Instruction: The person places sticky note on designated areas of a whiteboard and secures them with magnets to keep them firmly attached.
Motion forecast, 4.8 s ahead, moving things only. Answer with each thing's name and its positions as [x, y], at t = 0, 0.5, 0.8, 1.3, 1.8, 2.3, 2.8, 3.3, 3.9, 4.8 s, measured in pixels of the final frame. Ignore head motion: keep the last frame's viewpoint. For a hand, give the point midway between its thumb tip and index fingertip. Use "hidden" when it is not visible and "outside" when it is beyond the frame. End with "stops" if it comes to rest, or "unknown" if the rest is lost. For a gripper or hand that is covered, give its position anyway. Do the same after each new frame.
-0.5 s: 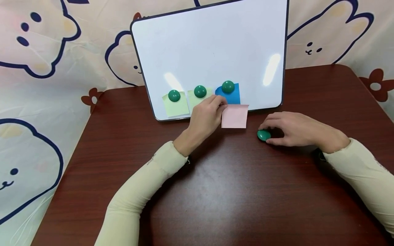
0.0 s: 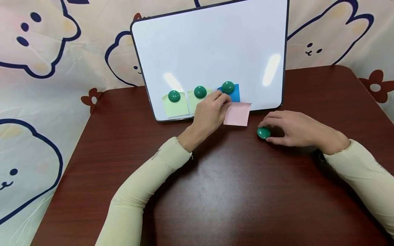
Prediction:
pink sticky note: [238, 114] [246, 108] [246, 104] [249, 101] [253, 98] [255, 95] stops
round green magnet: [263, 133] [263, 134] [263, 134] [263, 134] [263, 134] [263, 132] [263, 132] [264, 125] [265, 114] [270, 96]
left hand: [227, 103] [231, 100] [232, 97] [234, 93] [239, 89] stops
right hand: [260, 134] [259, 135] [259, 135] [259, 134] [259, 135] [259, 133] [260, 133] [261, 126] [263, 116] [266, 99]

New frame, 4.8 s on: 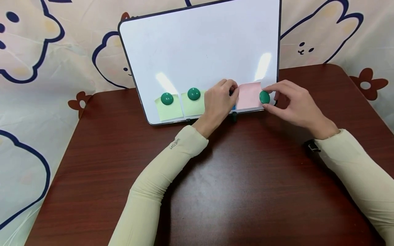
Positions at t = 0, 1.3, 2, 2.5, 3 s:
round green magnet: [265, 97] [254, 88] [247, 85] stops
right hand: [260, 99] [250, 90] [243, 86] [243, 86] [244, 90]

